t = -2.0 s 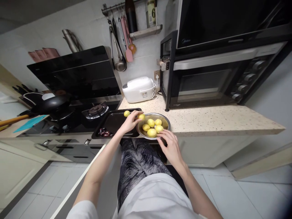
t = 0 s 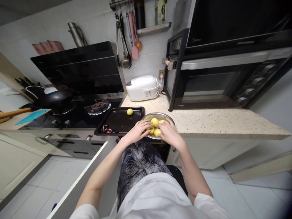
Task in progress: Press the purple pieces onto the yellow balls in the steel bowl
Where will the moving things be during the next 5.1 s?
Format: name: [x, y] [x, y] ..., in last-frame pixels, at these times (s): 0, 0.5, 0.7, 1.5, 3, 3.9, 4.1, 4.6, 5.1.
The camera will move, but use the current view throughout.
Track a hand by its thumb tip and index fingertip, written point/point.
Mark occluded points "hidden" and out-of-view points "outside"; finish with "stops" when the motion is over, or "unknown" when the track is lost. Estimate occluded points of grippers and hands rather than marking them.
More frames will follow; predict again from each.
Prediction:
yellow ball: [130, 111] [130, 111] [130, 111] [131, 112] [157, 126] stops
left hand: [152, 132]/[155, 129] [153, 132]/[157, 128] [144, 122]/[147, 117] [133, 115]/[133, 110] [157, 128]/[160, 124] [139, 123]/[141, 117] [129, 131]/[132, 128] [109, 134]/[110, 129] [117, 132]/[113, 125]
right hand: [159, 133]/[157, 132] [164, 130]/[160, 129] [170, 130]/[166, 130] [167, 137]/[164, 137] [164, 138]/[162, 135] [162, 140]/[163, 134] [164, 140]/[163, 135] [131, 137]/[127, 135] [120, 133]/[118, 133]

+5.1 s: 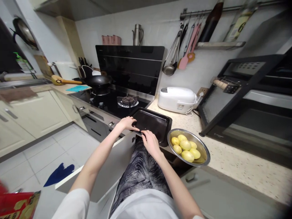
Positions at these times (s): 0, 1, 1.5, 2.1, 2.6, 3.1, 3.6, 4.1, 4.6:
dark purple piece: hidden hidden hidden hidden [175, 153] [200, 150] [194, 146] [197, 146] [198, 147]
bunch of purple pieces: [134, 125] [135, 125] [138, 124] [149, 123] [167, 149] [167, 154] [170, 156] [169, 157] [174, 163]
left hand: [139, 131]/[137, 123] [139, 131]/[139, 127] [140, 128]/[141, 124] [149, 125]/[150, 120] [170, 153]/[169, 146] [174, 156]/[174, 152] [176, 158]/[176, 154] [176, 158]/[179, 155] [177, 163]/[184, 158]
right hand: [143, 134]/[140, 133] [138, 133]/[136, 129] [143, 134]/[141, 129] [153, 133]/[153, 123] [174, 154]/[173, 150] [202, 154]/[200, 150] [198, 149]/[193, 145] [201, 150]/[194, 146] [182, 162]/[181, 155]

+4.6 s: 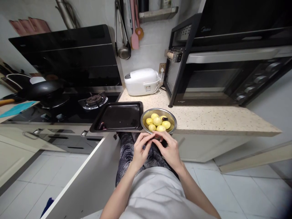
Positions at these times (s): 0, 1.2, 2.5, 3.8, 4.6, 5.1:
dark purple piece: [157, 137] [164, 123] stops
left hand: [151, 141]/[155, 134] [152, 140]/[153, 136] [152, 140]/[152, 138] [157, 126]/[155, 127] [155, 125]/[154, 124] [149, 136]/[147, 128]
right hand: [154, 138]/[152, 133] [167, 125]/[165, 123] [167, 124]/[165, 123] [165, 132]/[160, 132] [165, 133]/[161, 132] [153, 139]/[150, 131]

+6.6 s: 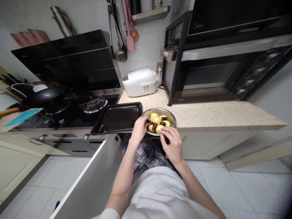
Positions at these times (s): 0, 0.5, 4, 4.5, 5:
left hand: [147, 124]/[151, 123] [148, 123]/[153, 122] [111, 124]/[111, 123] [140, 127]/[139, 127] [142, 133]/[143, 133]
right hand: [162, 134]/[158, 132] [159, 133]/[156, 132] outside [146, 136]/[142, 136] [144, 144]/[142, 140]

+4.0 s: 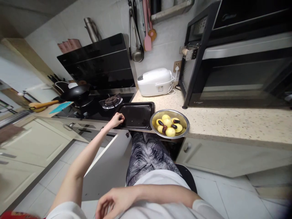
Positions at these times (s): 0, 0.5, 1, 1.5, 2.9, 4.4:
dark purple piece: hidden hidden [153, 140] [170, 115] hidden [164, 118]
bunch of purple pieces: hidden [146, 132] [147, 134] [144, 136] [147, 137] [150, 141]
left hand: [123, 121]/[124, 120] [150, 127]/[148, 127] [151, 133]/[151, 133] [149, 134]/[150, 134] [152, 137]/[154, 136] [154, 140]/[156, 139]
right hand: outside [154, 137]/[150, 136] [151, 143]/[150, 140] [169, 117]/[170, 115] [164, 123]/[162, 124] [169, 117]/[162, 119]

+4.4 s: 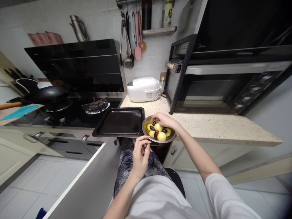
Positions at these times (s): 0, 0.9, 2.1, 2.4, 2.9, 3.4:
dark purple piece: hidden [151, 143] [164, 123] stops
bunch of purple pieces: [144, 147] [145, 145] [145, 146] [145, 146] [148, 146] [150, 147]
left hand: [148, 146]/[150, 145] [149, 145]/[147, 138] [150, 146]/[154, 148] [147, 146]/[149, 144] [151, 146]/[152, 145] [155, 147]/[152, 142]
right hand: [159, 122]/[152, 124] [152, 144]/[148, 141] [168, 125]/[167, 124] [165, 123]/[164, 123] [164, 125]/[164, 124] [164, 132]/[161, 133]

